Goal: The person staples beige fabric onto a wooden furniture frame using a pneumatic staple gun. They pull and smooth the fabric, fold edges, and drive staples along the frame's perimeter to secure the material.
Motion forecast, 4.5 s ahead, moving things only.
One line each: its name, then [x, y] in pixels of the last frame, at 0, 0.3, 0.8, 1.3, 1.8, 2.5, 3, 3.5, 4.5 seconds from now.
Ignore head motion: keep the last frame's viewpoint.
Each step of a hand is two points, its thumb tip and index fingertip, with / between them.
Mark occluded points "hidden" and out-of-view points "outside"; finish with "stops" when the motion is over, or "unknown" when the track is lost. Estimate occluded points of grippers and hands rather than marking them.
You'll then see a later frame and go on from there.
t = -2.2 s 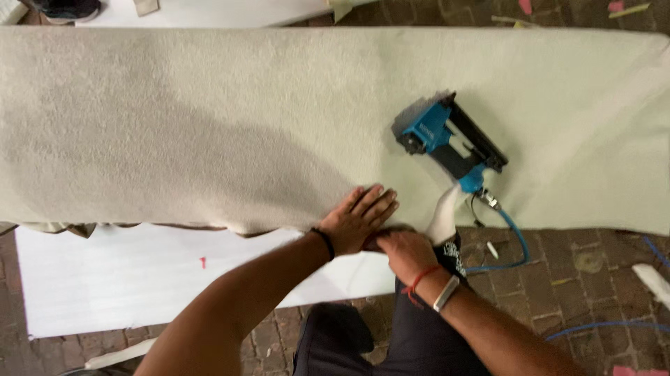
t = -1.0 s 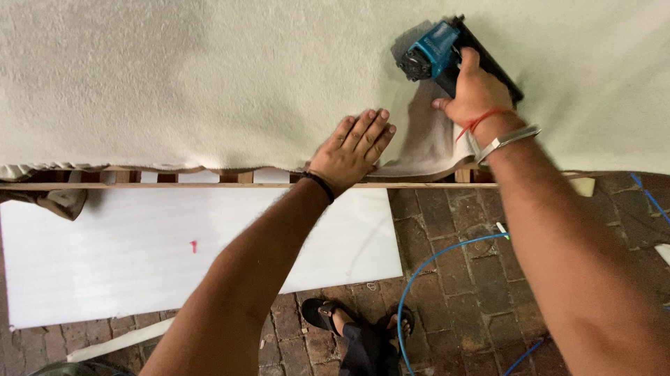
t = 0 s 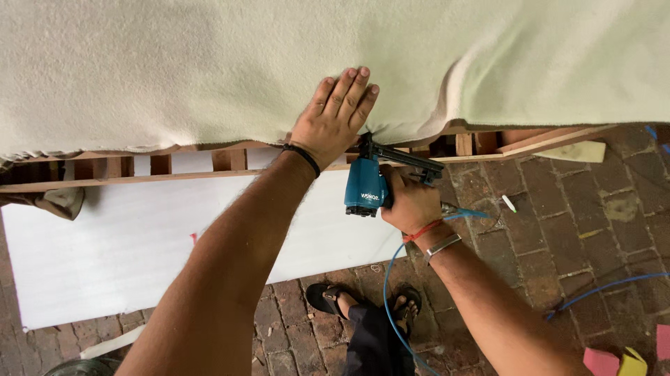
blue and black pneumatic staple gun: [381, 180] [372, 182] [363, 178] [474, 221] [560, 227] outside [588, 145] hidden hidden
beige upholstery fabric: [309, 54] [309, 54] [309, 54] [309, 54] [309, 54] [309, 54] [309, 54] outside outside
left hand: [356, 119]/[373, 83] [357, 123]/[375, 85] [350, 116]/[370, 84] [345, 138]/[360, 92] [392, 164]/[369, 94] [667, 125]/[669, 47] [639, 107]/[660, 35] [622, 95]/outside outside
right hand: [386, 199]/[386, 172] [365, 196]/[375, 165] [359, 196]/[367, 172] [478, 247]/[481, 205] [568, 253]/[573, 203] outside [573, 159]/[567, 135] [646, 113]/outside outside

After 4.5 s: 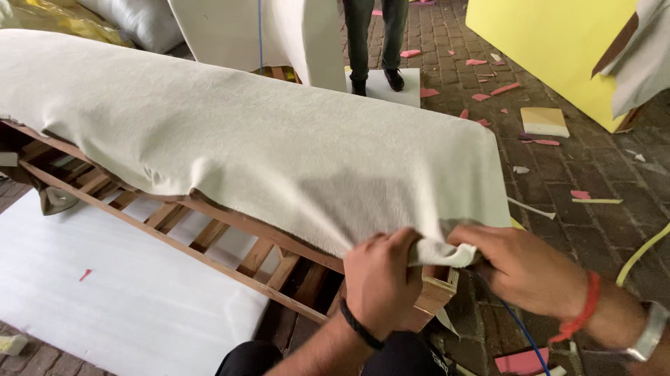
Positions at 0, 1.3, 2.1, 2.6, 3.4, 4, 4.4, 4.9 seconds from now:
beige upholstery fabric: [241, 136] [252, 156] [252, 150] [251, 155] [234, 146] [240, 151] [293, 192] [334, 224]
left hand: [423, 247]/[422, 240] [439, 355]/[421, 333] [453, 346]/[448, 324] [448, 344]/[430, 342] [432, 343]/[428, 348] [437, 347]/[429, 346] [437, 347]/[440, 339] [429, 358]/[443, 341]
right hand: [470, 264]/[446, 241] [453, 347]/[441, 331] [517, 201]/[530, 195] [434, 329]/[434, 309] [461, 242]/[453, 235] [409, 130]/[416, 115] [435, 217]/[427, 188] outside/[455, 353]

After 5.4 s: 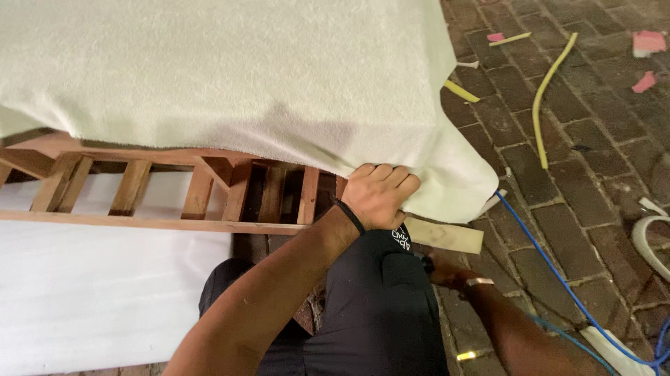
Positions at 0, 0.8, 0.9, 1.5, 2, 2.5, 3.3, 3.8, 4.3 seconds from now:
blue and black pneumatic staple gun: [427, 266] [418, 230] [416, 224] [382, 217] [246, 22] [234, 11] [237, 23] [251, 7] [246, 12]
beige upholstery fabric: [225, 73] [220, 59] [217, 58] [149, 48] outside outside outside outside outside
left hand: [401, 211]/[414, 184] [400, 206]/[399, 193] [402, 201]/[402, 189] [403, 198]/[404, 184] [294, 193]/[307, 172] [89, 115]/[46, 56] [107, 76]/[109, 78] [107, 63]/[106, 69] [89, 96]/[82, 73]
right hand: [427, 271]/[426, 251] [431, 247]/[441, 196] [432, 247]/[440, 195] [415, 227]/[415, 178] [308, 85]/[331, 25] [272, 53]/[284, 0] [288, 19]/[282, 18] [282, 13]/[285, 8] [131, 126]/[101, 66]

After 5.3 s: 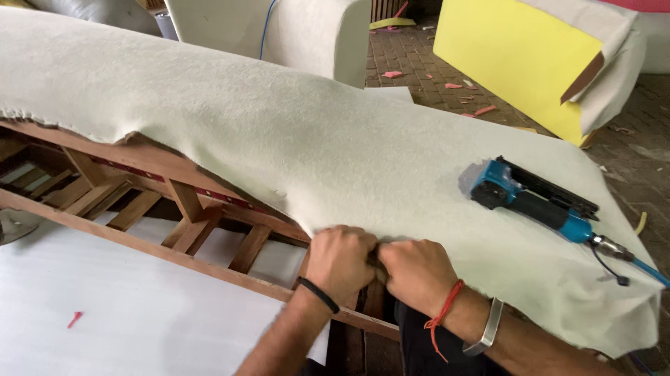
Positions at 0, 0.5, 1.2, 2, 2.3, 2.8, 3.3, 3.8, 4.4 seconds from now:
blue and black pneumatic staple gun: [530, 198] [518, 194] [372, 274] [330, 256] [312, 259] [311, 254] [363, 280] [444, 310] [405, 281]
beige upholstery fabric: [288, 136] [294, 143] [314, 162] [307, 154] [300, 155] [298, 155] [314, 155] [337, 160] [336, 160]
left hand: [371, 249]/[365, 248] [358, 239]/[364, 239] [352, 252]/[356, 246] [314, 235]/[311, 227] [293, 210]/[294, 221] [292, 215]/[289, 233] [316, 229]/[328, 239] [410, 254]/[421, 263] [406, 249]/[407, 251]
right hand: [391, 262]/[389, 263] [510, 223]/[560, 192] [374, 306]/[381, 269] [336, 278]/[338, 237] [313, 278]/[319, 241] [314, 273]/[323, 241] [357, 300]/[368, 262] [429, 331]/[436, 300] [395, 304]/[411, 273]

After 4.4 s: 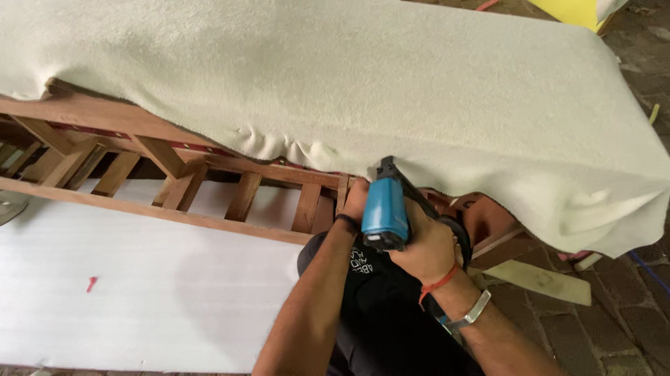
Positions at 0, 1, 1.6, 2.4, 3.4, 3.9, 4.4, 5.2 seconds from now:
blue and black pneumatic staple gun: [390, 207] [566, 273] [564, 249] [494, 225] [426, 216] [509, 240] [547, 251] [610, 261]
beige upholstery fabric: [304, 78] [375, 91] [377, 89] [350, 79] [333, 77] [351, 82] stops
left hand: [395, 173]/[397, 175] [507, 203]/[494, 217] [492, 201]/[463, 231] [464, 203]/[457, 204] [424, 188]/[428, 188] [452, 200]/[446, 204] [445, 128]/[440, 109] [455, 123]/[451, 109]
right hand: [383, 232]/[398, 198] [522, 283]/[541, 279] [520, 259]/[539, 241] [465, 243]/[478, 247] [423, 239]/[433, 209] [479, 258]/[489, 255] [513, 265]/[525, 262] [606, 299]/[632, 233]

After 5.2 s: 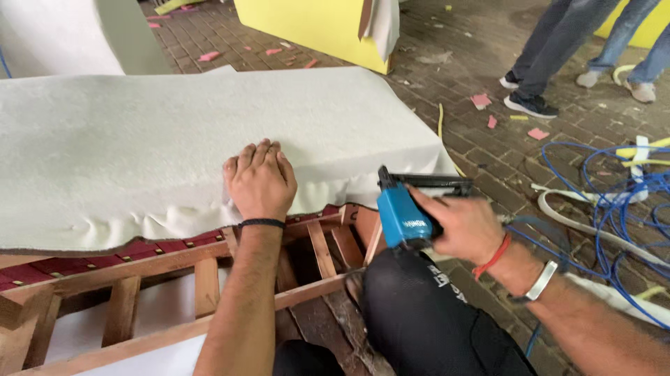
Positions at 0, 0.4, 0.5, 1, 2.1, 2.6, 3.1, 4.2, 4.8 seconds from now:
blue and black pneumatic staple gun: [412, 209] [312, 103] [298, 94] [310, 132] [296, 79] stops
left hand: [278, 154]/[273, 145] [272, 161]/[268, 150] [271, 172]/[265, 157] [173, 121]/[146, 100] [181, 149]/[153, 126] [176, 147]/[147, 122] [179, 139]/[148, 116] [78, 143]/[47, 123] [80, 150]/[50, 128]
right hand: [423, 235]/[411, 185] [326, 153]/[320, 106] [311, 150]/[305, 108] [334, 195]/[324, 164] [278, 110]/[285, 103] [343, 94]/[348, 95] [232, 112]/[241, 106] [177, 115]/[184, 105] [187, 134]/[190, 112]

